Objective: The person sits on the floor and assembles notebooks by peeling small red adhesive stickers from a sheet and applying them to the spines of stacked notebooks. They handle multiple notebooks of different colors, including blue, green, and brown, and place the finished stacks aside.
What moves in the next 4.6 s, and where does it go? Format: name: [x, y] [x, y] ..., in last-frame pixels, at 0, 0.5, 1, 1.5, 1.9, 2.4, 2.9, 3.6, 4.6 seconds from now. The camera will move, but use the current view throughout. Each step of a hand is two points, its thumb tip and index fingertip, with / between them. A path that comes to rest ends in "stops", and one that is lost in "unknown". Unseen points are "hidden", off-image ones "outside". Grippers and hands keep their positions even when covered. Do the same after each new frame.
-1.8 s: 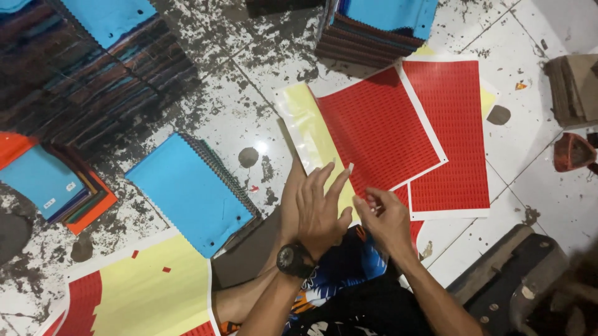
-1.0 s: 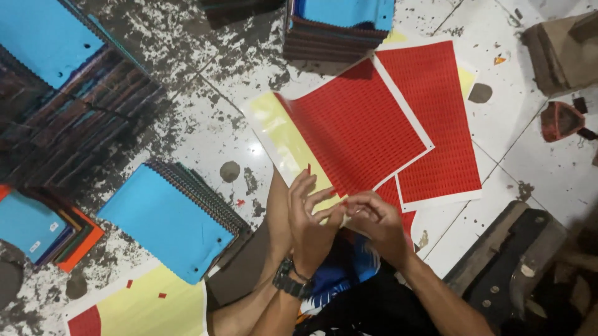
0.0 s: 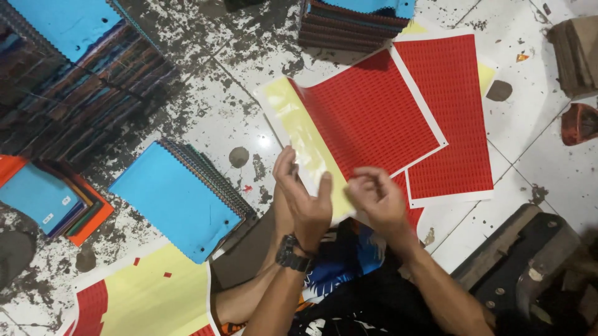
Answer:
blue fabric swatch book: [179, 201] [179, 201] [179, 201] [179, 201] [179, 201] [191, 203] [193, 200] stops
small red sticker: hidden hidden [241, 146] [164, 232] [134, 194] [128, 187] [128, 185] [128, 184] hidden
small red sticker: hidden hidden [261, 138] hidden hidden hidden hidden hidden [132, 181]
small red sticker: hidden [346, 181] [297, 221] hidden hidden hidden hidden hidden hidden
left hand: [327, 174]/[292, 147] [340, 191]/[323, 150] [243, 184]/[242, 152] [123, 254]/[157, 235] [125, 236]/[108, 224] [129, 217]/[118, 199] [136, 217]/[124, 193] [111, 236]/[84, 216] [112, 227]/[107, 201]
right hand: [345, 188]/[353, 170] [343, 185]/[347, 180] [295, 225]/[300, 201] [178, 229]/[172, 226] [137, 193]/[145, 191] [139, 184]/[146, 180] [150, 164]/[137, 165] [137, 168]/[145, 171] [141, 180]/[145, 180]

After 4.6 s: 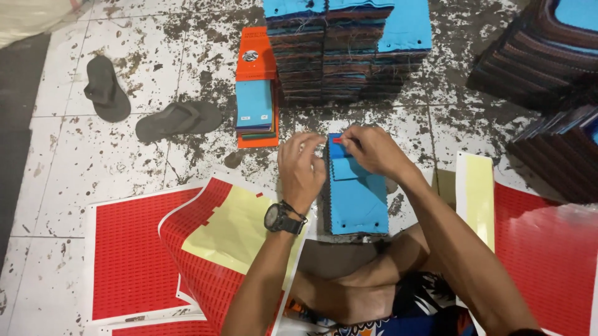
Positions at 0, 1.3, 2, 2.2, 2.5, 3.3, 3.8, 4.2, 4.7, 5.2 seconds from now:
small red sticker: hidden hidden hidden hidden [329, 139] [339, 149] [338, 145] [338, 142] hidden hidden
small red sticker: hidden hidden hidden hidden hidden [322, 167] [322, 165] [323, 163] [323, 161] [346, 151]
left hand: [309, 158]/[323, 140] [321, 153]/[328, 129] [321, 155]/[334, 143] [319, 153]/[336, 142] [311, 140]/[313, 119] [323, 136]/[329, 121] [326, 155]/[337, 144] [319, 153]/[331, 139] [324, 125]/[344, 112] [307, 115]/[326, 108]
right hand: [344, 145]/[342, 147] [343, 155]/[338, 154] [347, 152]/[354, 147] [355, 140]/[354, 135] [355, 157]/[357, 158] [351, 154]/[345, 153] [347, 145]/[347, 148] [357, 140]/[357, 141] [352, 179]/[351, 165] [355, 155]/[353, 156]

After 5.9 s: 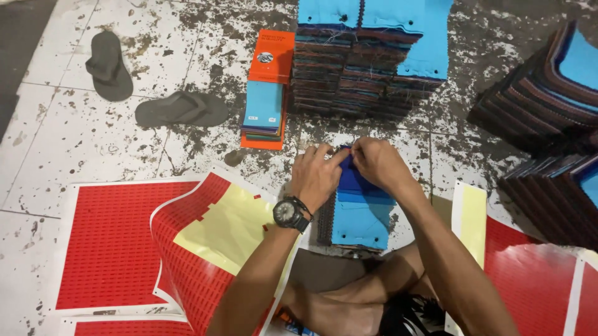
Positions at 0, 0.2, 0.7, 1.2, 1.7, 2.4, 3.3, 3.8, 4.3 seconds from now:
small red sticker: hidden hidden hidden hidden [355, 169] [350, 154] hidden hidden hidden
left hand: [334, 164]/[346, 153] [335, 166]/[347, 152] [324, 156]/[333, 148] [337, 130]/[359, 122] [324, 129]/[331, 126] [333, 162]/[346, 154] [343, 186]/[351, 176] [197, 273]/[204, 265] [464, 296]/[479, 305]
right hand: [353, 156]/[354, 153] [364, 157]/[360, 138] [367, 184]/[372, 184] [359, 183]/[354, 177] [365, 175]/[360, 173] [358, 158]/[359, 149] [369, 205]/[362, 193] [356, 220]/[351, 213] [507, 316]/[507, 305]

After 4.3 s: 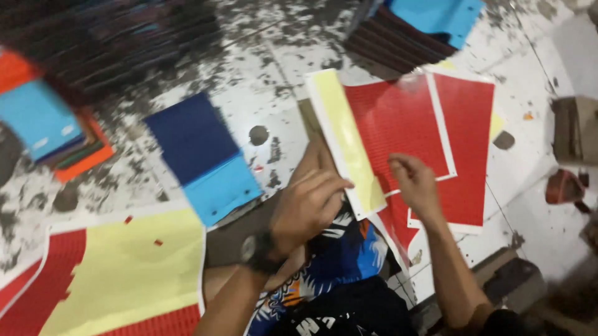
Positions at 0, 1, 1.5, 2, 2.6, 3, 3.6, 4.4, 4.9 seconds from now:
red sticker sheet with yellow backing: [385, 135] [390, 128] [392, 130] [397, 128] [399, 128] [395, 132] [404, 128] [406, 127] [398, 128]
left hand: [338, 187]/[353, 187] [365, 181]/[369, 166] [368, 178]/[367, 174] [370, 176]/[359, 151] [362, 181]/[350, 144] [360, 182]/[360, 142] [367, 172]/[350, 140] [344, 145]/[325, 118] [353, 174]/[349, 126]
right hand: [395, 164]/[392, 155] [368, 182]/[371, 178] [363, 185]/[368, 176] [368, 193]/[365, 175] [369, 185]/[368, 173] [356, 176]/[364, 168] [373, 184]/[371, 161] [342, 194]/[346, 190] [356, 165]/[361, 159]

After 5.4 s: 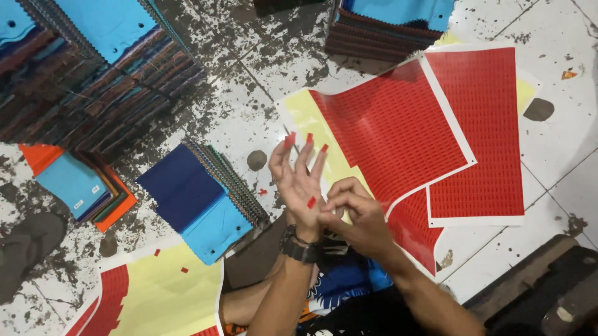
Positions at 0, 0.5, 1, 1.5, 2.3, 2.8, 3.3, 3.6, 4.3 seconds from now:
blue fabric swatch book: [201, 202] [201, 202] [201, 202] [201, 202] [201, 202] [211, 200] [210, 201] [193, 213] [213, 199]
small red sticker: [287, 143] hidden hidden hidden [152, 185] [162, 171] hidden hidden hidden
small red sticker: [292, 137] [270, 145] [244, 154] [215, 165] hidden hidden [122, 199] [143, 201] [161, 175]
small red sticker: [324, 148] [300, 158] [272, 169] [241, 181] hidden hidden hidden hidden hidden
small red sticker: [311, 203] [287, 216] [260, 230] [231, 247] hidden hidden hidden hidden hidden
left hand: [288, 166]/[284, 141] [342, 184]/[319, 140] [343, 170]/[306, 137] [187, 211]/[213, 177] [145, 223]/[143, 209] [157, 201]/[156, 182] [131, 215]/[108, 190] [138, 217]/[122, 192] [148, 203]/[154, 184]
right hand: [317, 217]/[322, 207] [347, 171]/[354, 160] [354, 169]/[362, 167] [274, 210]/[279, 185] [157, 183]/[163, 183] [177, 172]/[179, 161] [177, 173]/[186, 171] [162, 206]/[163, 193] [170, 175]/[178, 173]

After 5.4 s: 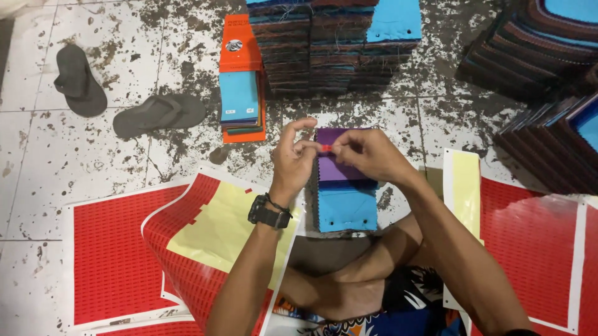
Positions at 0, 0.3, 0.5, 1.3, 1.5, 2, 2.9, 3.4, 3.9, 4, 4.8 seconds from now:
small red sticker: [326, 148] [325, 134] [328, 133] hidden hidden hidden hidden hidden hidden hidden hidden
small red sticker: hidden hidden hidden hidden hidden hidden [310, 158] [328, 155] [327, 137] [328, 137] hidden
left hand: [310, 149]/[315, 121] [301, 151]/[316, 136] [304, 148]/[320, 137] [302, 140]/[306, 118] [304, 141]/[309, 119] [309, 152]/[323, 140] [309, 118]/[329, 104] [320, 115]/[333, 107] [309, 148]/[322, 137] [315, 148]/[324, 138] [306, 112]/[323, 100]
right hand: [335, 155]/[334, 154] [330, 136]/[331, 141] [329, 144]/[332, 143] [337, 154]/[333, 151] [338, 154]/[334, 154] [334, 145]/[333, 145] [329, 170]/[324, 161] [334, 159]/[330, 155] [333, 143]/[332, 141] [329, 146]/[329, 144] [340, 181]/[332, 169]

